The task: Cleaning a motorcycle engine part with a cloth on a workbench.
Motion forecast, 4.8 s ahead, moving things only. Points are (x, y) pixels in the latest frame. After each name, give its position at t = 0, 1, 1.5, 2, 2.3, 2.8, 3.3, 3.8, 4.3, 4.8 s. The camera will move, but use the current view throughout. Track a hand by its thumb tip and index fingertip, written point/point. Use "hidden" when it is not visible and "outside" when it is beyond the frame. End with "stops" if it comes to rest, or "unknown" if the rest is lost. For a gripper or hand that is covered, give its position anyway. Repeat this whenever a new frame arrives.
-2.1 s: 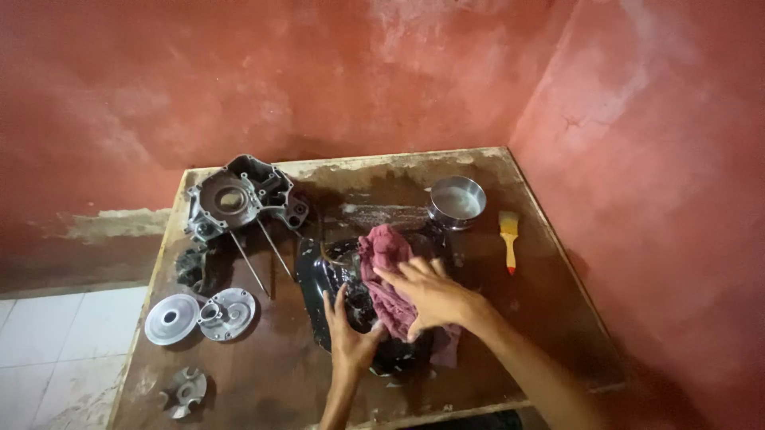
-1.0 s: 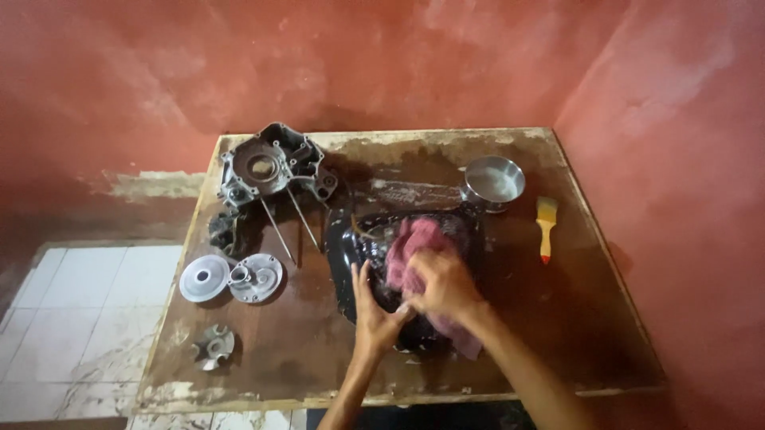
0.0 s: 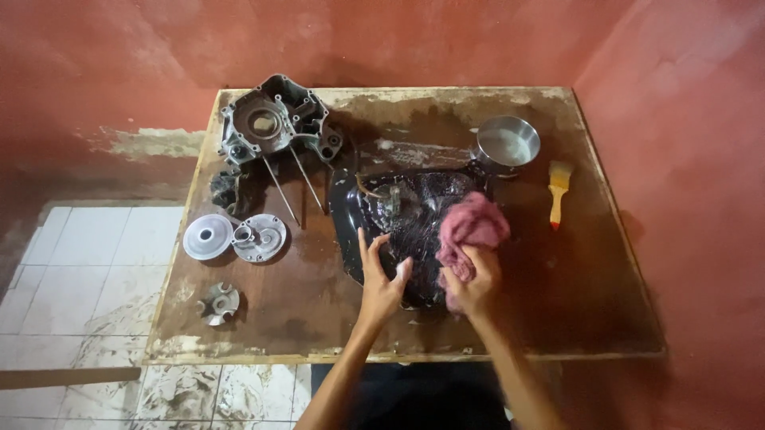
pink cloth: (471, 233) (470, 164) (481, 258) (422, 190) (419, 225) (427, 200) (427, 188) (410, 216) (331, 245) (342, 259)
left hand: (409, 261)/(385, 235) (421, 260)/(392, 240) (417, 257)/(388, 241) (417, 261)/(387, 239) (417, 265)/(383, 235) (418, 263)/(381, 237) (421, 265)/(385, 236) (421, 264)/(356, 230) (407, 272)/(401, 261) (384, 275)/(390, 264)
right hand: (446, 262)/(449, 253) (459, 158)/(458, 147) (475, 260)/(485, 225) (394, 215)/(408, 213) (402, 258)/(407, 237) (409, 247)/(411, 222) (417, 224)/(423, 206) (405, 241)/(413, 220) (337, 251)/(319, 240) (360, 288)/(344, 273)

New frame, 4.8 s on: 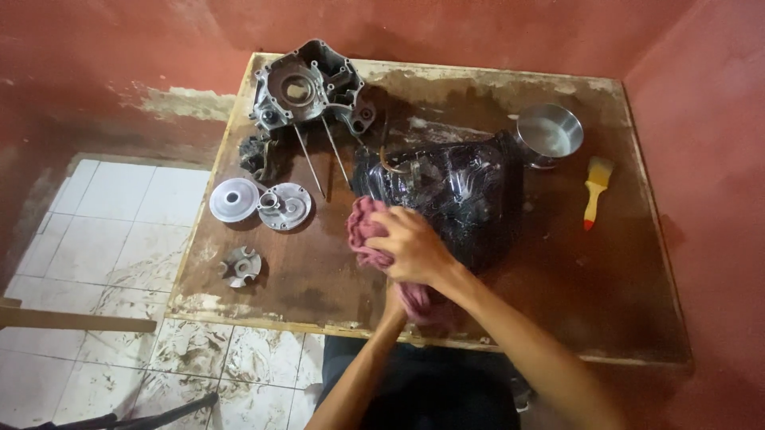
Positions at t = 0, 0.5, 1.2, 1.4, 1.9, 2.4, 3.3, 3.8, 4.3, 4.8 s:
pink cloth: (371, 234) (433, 230) (363, 224) (385, 277) (481, 182) (474, 142) (516, 195) (510, 175) (474, 170) (460, 150)
left hand: (408, 255)/(413, 245) (369, 203)/(359, 188) (441, 231)/(404, 157) (439, 231)/(404, 159) (429, 231)/(399, 174) (431, 234)/(399, 164) (441, 227)/(399, 160) (442, 227)/(396, 162) (423, 198)/(397, 168) (423, 187)/(393, 161)
right hand: (385, 264)/(371, 248) (436, 262)/(438, 238) (369, 271)/(368, 251) (381, 299)/(379, 281) (479, 195)/(494, 181) (464, 153)/(475, 138) (512, 204)/(528, 188) (507, 188)/(513, 176) (473, 196)/(474, 186) (456, 169)/(462, 155)

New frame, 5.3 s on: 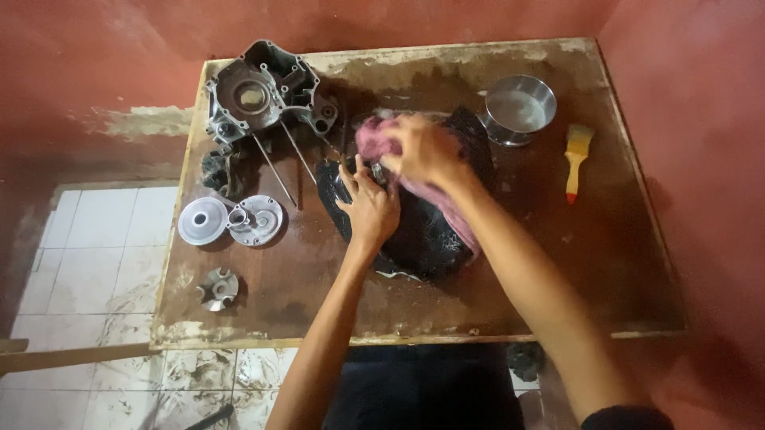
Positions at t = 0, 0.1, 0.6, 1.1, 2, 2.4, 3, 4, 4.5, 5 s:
pink cloth: (380, 143) (383, 148) (488, 222) (471, 123) (449, 162) (441, 134) (435, 186) (415, 144) (425, 210) (402, 161)
left hand: (391, 184)/(359, 162) (392, 186)/(362, 164) (389, 184)/(360, 164) (391, 182)/(364, 157) (393, 183)/(367, 159) (394, 186)/(373, 164) (393, 185)/(366, 162) (392, 190)/(375, 171) (403, 186)/(382, 167) (395, 188)/(371, 162)
right hand: (388, 158)/(385, 134) (389, 156)/(381, 134) (478, 215)/(490, 190) (475, 135)/(472, 118) (451, 190)/(459, 177) (434, 147)/(442, 131) (445, 208)/(448, 197) (409, 162)/(422, 136) (429, 233)/(431, 215) (414, 190)/(404, 154)

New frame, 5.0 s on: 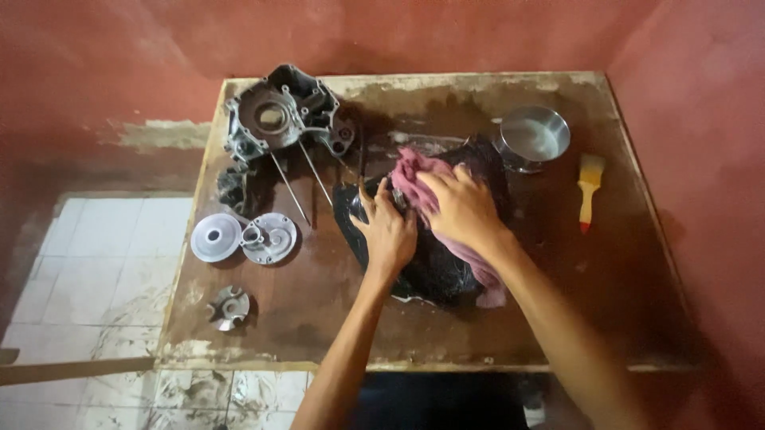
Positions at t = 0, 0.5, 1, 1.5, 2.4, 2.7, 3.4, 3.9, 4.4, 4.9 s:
pink cloth: (418, 182) (501, 183) (456, 216) (432, 219) (458, 218) (452, 173) (464, 178) (458, 188) (458, 163) (434, 220)
right hand: (430, 209)/(421, 174) (505, 201)/(514, 180) (457, 241)/(464, 218) (432, 256)/(434, 223) (448, 251)/(458, 228) (445, 190)/(459, 166) (443, 211)/(463, 144) (452, 221)/(464, 189) (473, 173)/(464, 156) (421, 279)/(423, 239)

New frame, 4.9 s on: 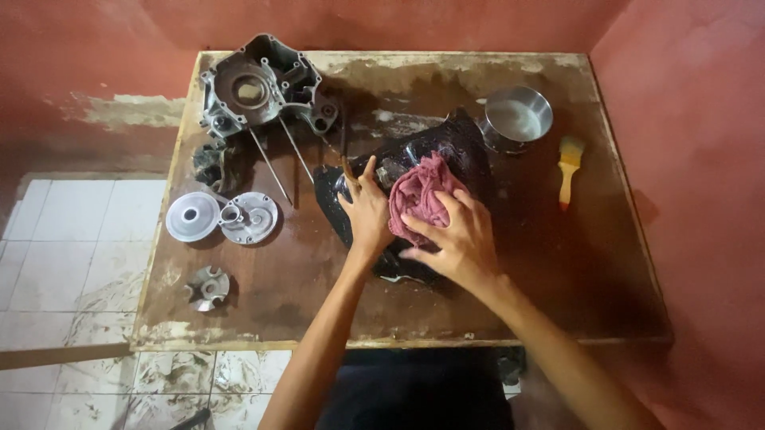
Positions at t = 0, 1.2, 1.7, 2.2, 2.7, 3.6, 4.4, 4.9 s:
pink cloth: (421, 198) (422, 180) (454, 150) (455, 148) (449, 141) (413, 169) (419, 154) (425, 215)
left hand: (403, 201)/(371, 165) (400, 198)/(377, 162) (395, 187)/(368, 157) (395, 188)/(367, 160) (395, 190)/(369, 160) (394, 192)/(364, 170) (395, 190)/(364, 171) (393, 186)/(364, 169)
right hand: (407, 258)/(410, 217) (415, 215)/(417, 199) (439, 161)/(456, 143) (439, 150)/(455, 139) (438, 147)/(453, 134) (411, 194)/(417, 177) (410, 132)/(415, 115) (402, 282)/(419, 232)

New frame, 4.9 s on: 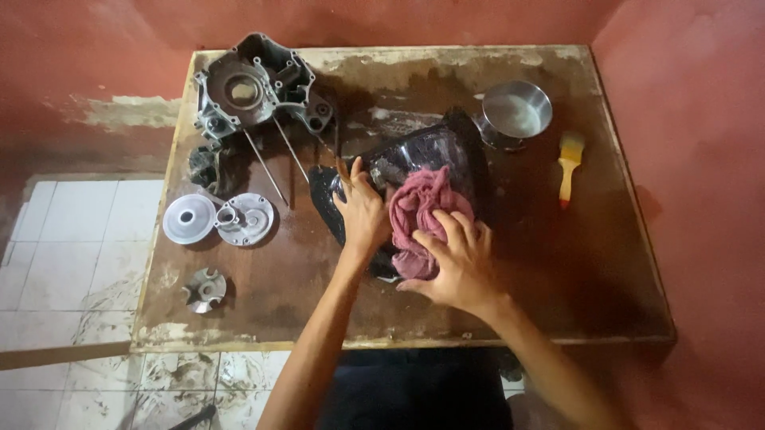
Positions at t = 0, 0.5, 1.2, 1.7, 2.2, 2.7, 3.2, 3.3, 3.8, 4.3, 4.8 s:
pink cloth: (424, 215) (470, 138) (455, 119) (478, 206) (439, 142) (476, 192) (416, 138) (419, 161) (413, 131) (442, 191) (451, 175)
left hand: (393, 186)/(363, 170) (391, 187)/(363, 165) (391, 185)/(361, 161) (392, 188)/(367, 159) (390, 183)/(359, 155) (393, 181)/(366, 151) (391, 186)/(362, 165) stops
right hand: (402, 283)/(418, 233) (472, 143)/(481, 134) (457, 121)/(463, 119) (449, 227)/(471, 206) (418, 164)/(435, 141) (457, 203)/(482, 179) (409, 177)/(406, 146) (406, 204)/(408, 176) (405, 148)/(417, 120) (420, 242)/(435, 211) (434, 199)/(456, 180)

